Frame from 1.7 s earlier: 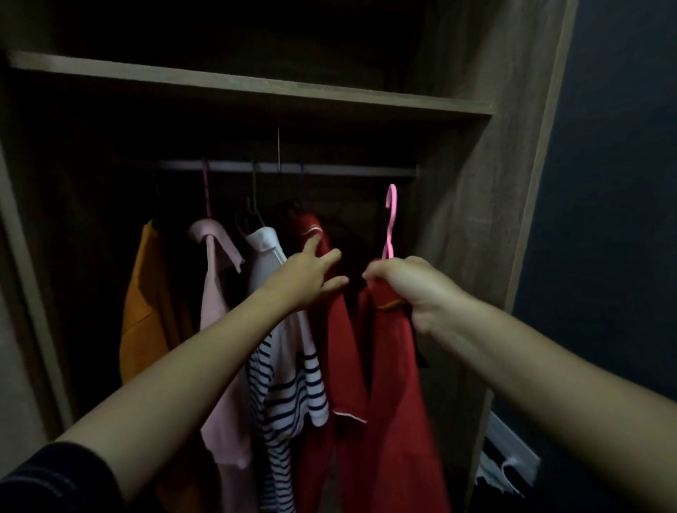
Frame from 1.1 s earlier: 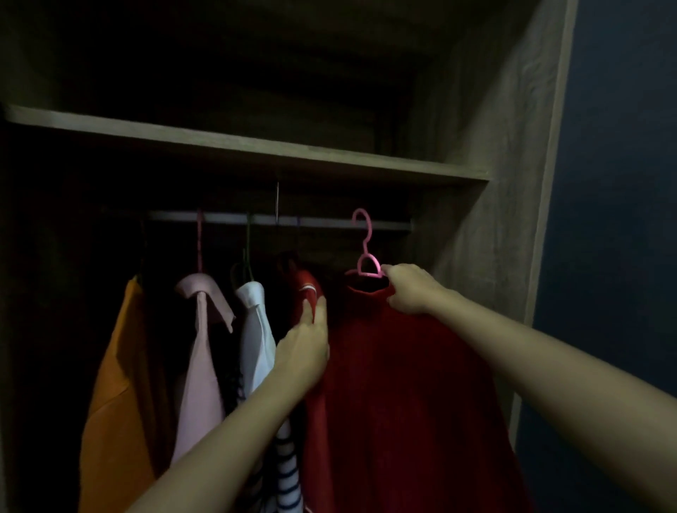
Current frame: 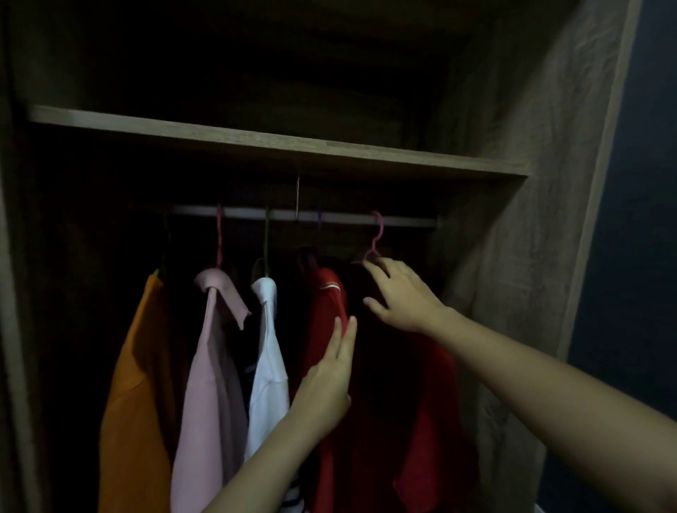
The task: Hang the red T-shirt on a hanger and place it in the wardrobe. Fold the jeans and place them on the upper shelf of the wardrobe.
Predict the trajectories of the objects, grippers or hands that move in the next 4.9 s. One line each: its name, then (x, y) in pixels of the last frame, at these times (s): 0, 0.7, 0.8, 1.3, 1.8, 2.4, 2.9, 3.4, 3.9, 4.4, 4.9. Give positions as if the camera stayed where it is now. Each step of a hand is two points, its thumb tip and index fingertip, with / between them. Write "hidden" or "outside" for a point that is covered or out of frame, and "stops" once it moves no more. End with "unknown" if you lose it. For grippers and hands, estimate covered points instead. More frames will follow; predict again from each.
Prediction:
red T-shirt: (407, 402) outside stops
pink plastic hanger: (373, 249) (401, 272) stops
left hand: (334, 389)/(348, 312) outside outside unknown
right hand: (363, 298)/(365, 258) outside outside unknown

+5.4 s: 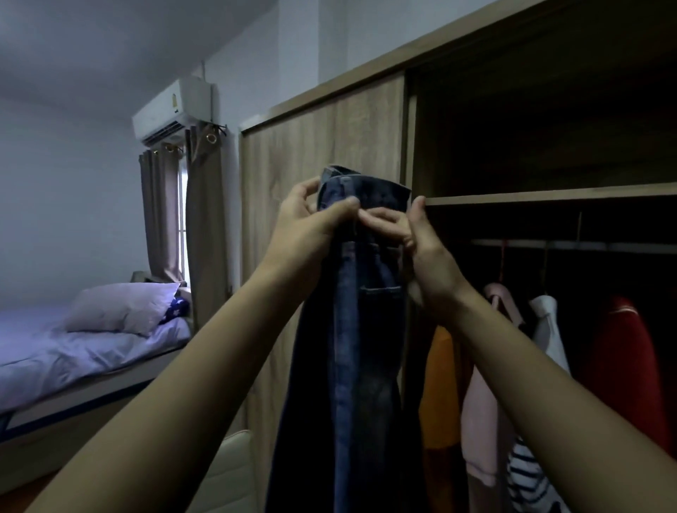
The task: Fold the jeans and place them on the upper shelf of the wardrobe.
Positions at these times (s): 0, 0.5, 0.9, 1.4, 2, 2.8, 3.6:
blue jeans: (349, 354) (349, 408) (345, 409) (358, 434) (375, 494) outside (332, 505)
left hand: (345, 199)/(334, 187) (320, 235)/(292, 219) (302, 218)/(289, 205) (305, 238)/(298, 217) (265, 357)/(309, 384) (243, 395)/(265, 380) (276, 376)/(250, 339)
right hand: (406, 204)/(367, 210) (374, 269)/(393, 271) (405, 412)/(406, 423) (449, 416)/(428, 408) (431, 373)/(412, 378) (467, 397)/(443, 391) (416, 461)/(406, 443)

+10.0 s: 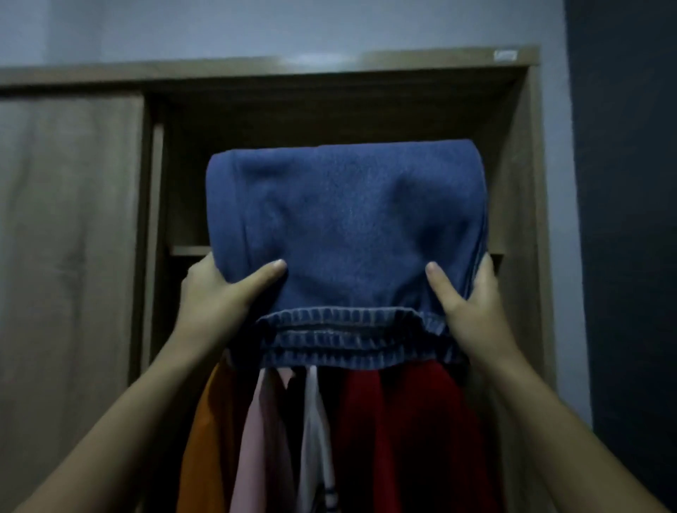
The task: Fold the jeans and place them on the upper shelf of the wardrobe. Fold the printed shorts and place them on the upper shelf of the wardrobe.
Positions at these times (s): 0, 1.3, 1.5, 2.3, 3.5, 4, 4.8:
blue jeans: (349, 249) (395, 212) (405, 221) (411, 240) hidden hidden hidden
left hand: (287, 257)/(265, 238) (342, 221)/(357, 184) (358, 239)/(371, 209) (241, 466)/(224, 434) unknown
right hand: (429, 256)/(447, 226) (444, 224)/(440, 205) (453, 233)/(458, 215) (287, 399)/(292, 336) unknown

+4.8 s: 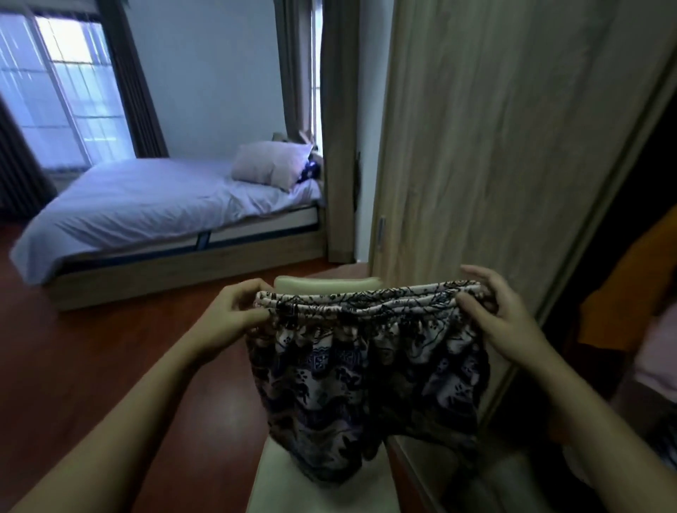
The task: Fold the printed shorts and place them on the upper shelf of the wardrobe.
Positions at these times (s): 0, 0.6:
elephant-print shorts: (368, 370) (373, 391)
left hand: (271, 316)/(275, 307) (283, 291)/(279, 294)
right hand: (453, 295)/(452, 275) (499, 295)/(477, 302)

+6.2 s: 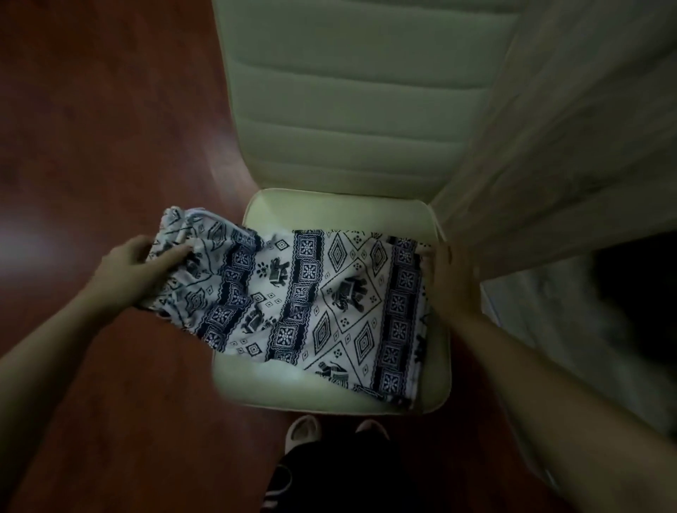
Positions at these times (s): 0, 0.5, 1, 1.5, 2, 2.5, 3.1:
elephant-print shorts: hidden (340, 311) (353, 306) (351, 310) (348, 311) (345, 306) (354, 342)

